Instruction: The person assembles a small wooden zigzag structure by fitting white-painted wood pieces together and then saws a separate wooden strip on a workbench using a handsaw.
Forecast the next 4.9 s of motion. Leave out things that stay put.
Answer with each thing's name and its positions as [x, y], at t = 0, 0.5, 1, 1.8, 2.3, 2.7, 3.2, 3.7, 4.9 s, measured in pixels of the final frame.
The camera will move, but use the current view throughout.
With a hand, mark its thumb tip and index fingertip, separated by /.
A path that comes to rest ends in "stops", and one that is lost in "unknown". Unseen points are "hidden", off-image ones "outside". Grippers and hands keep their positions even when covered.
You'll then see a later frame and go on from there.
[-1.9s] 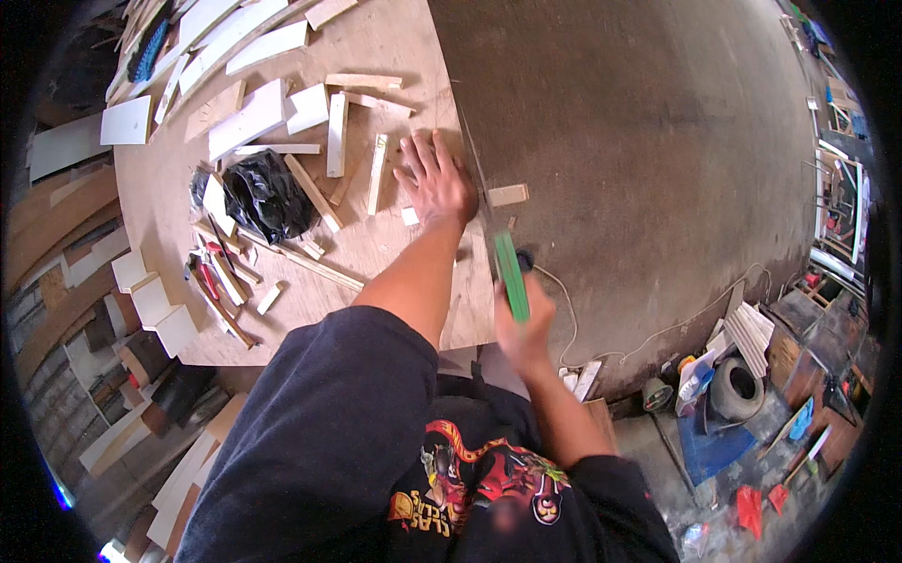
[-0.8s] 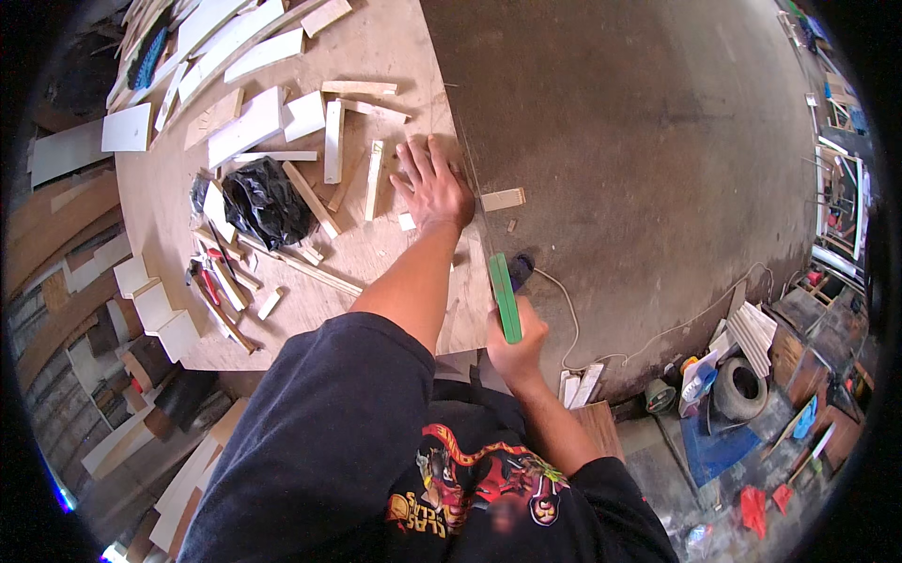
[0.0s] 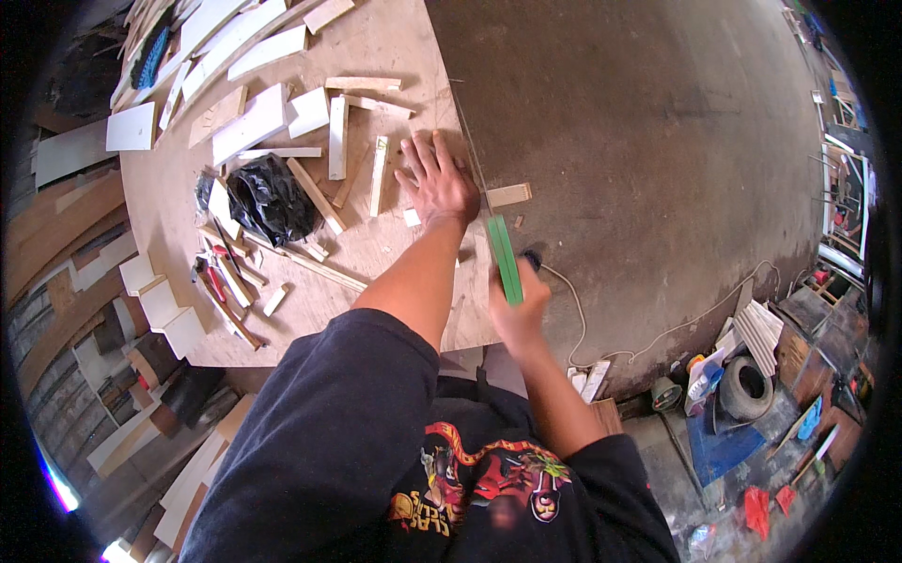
handsaw with green handle: [493, 222] [490, 221] [498, 246] [494, 227] [491, 226] [495, 237] [491, 222] [500, 252] [511, 273]
right hand: [497, 273]/[502, 277] [492, 277]/[498, 277] [495, 285]/[502, 286] [493, 278]/[500, 281] [488, 282]/[497, 282] [491, 287]/[499, 293] [491, 276]/[498, 278] [492, 293]/[500, 295] [505, 312]/[513, 312]

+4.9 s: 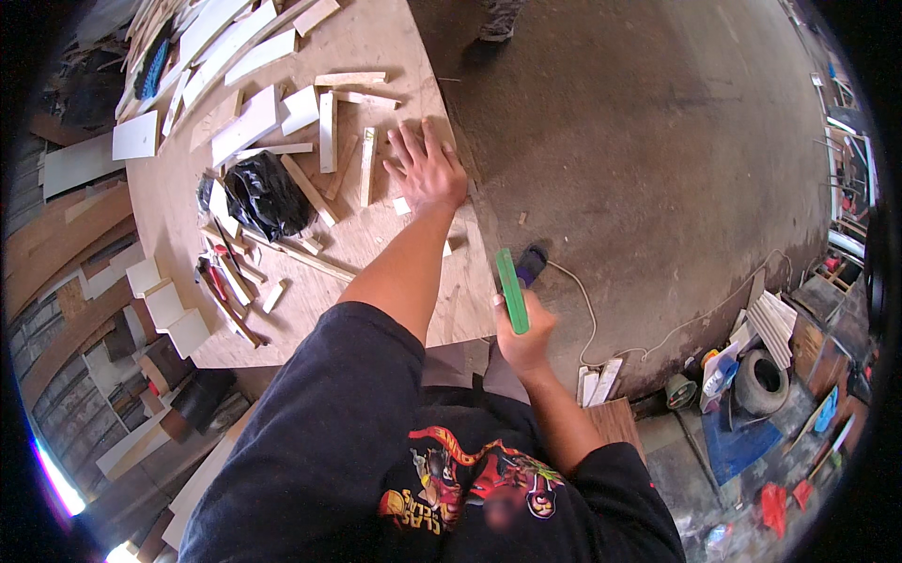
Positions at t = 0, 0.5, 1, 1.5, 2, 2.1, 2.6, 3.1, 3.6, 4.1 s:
handsaw with green handle: [500, 253] [485, 271] [414, 231] [365, 149] [365, 162] stops
short wooden strip with white side: [404, 205] [444, 189] [389, 203] [350, 247] [331, 289] [329, 292] [300, 321] [227, 379] [201, 422] [209, 449]
short wooden strip with white side: [447, 248] [447, 248] [447, 248] [447, 248] [421, 243] [410, 254] [331, 322] [251, 387] [207, 426] [206, 456]
left hand: [445, 147]/[422, 120] [443, 202]/[435, 178] [390, 219]/[379, 204] [348, 257]/[355, 250] [328, 291]/[343, 284] [335, 295]/[344, 292] [304, 321]/[316, 320] [224, 381]/[230, 371] [205, 431]/[202, 415] [213, 455]/[204, 442]
right hand: [500, 299]/[508, 299] [486, 309]/[495, 309] [461, 297]/[460, 286] [447, 207]/[425, 189] [416, 260]/[406, 241] [401, 268]/[395, 251] [315, 329]/[316, 311] [228, 386]/[218, 371] [204, 437]/[193, 425] [208, 463]/[193, 457]

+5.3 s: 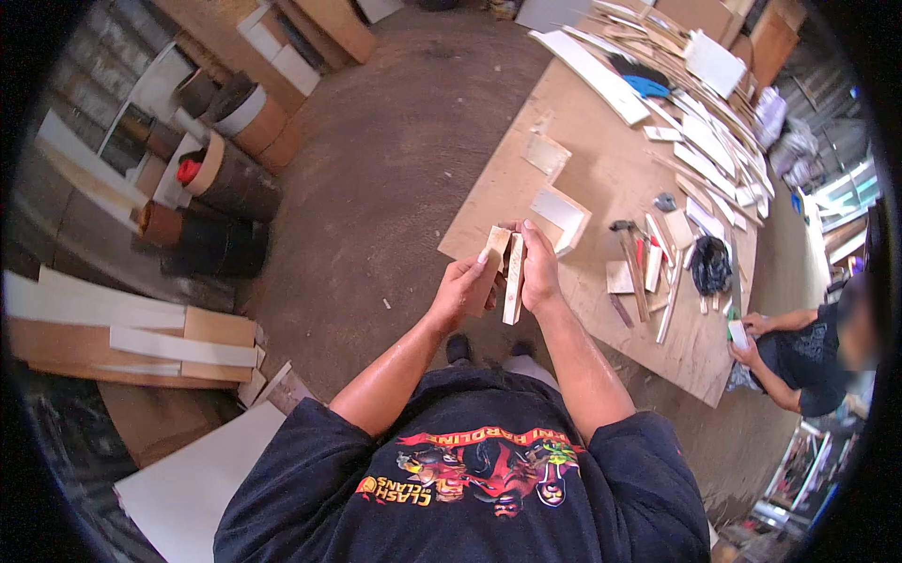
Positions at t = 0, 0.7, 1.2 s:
short wooden strip with white side: [495, 251] [583, 265] [571, 253]
short wooden strip with white side: [513, 277] [591, 280] [582, 264]
left hand: [483, 254]/[499, 272] [590, 268]/[583, 273] [580, 254]/[569, 265]
right hand: [525, 225]/[505, 226] [603, 251]/[600, 252] [593, 247]/[588, 249]

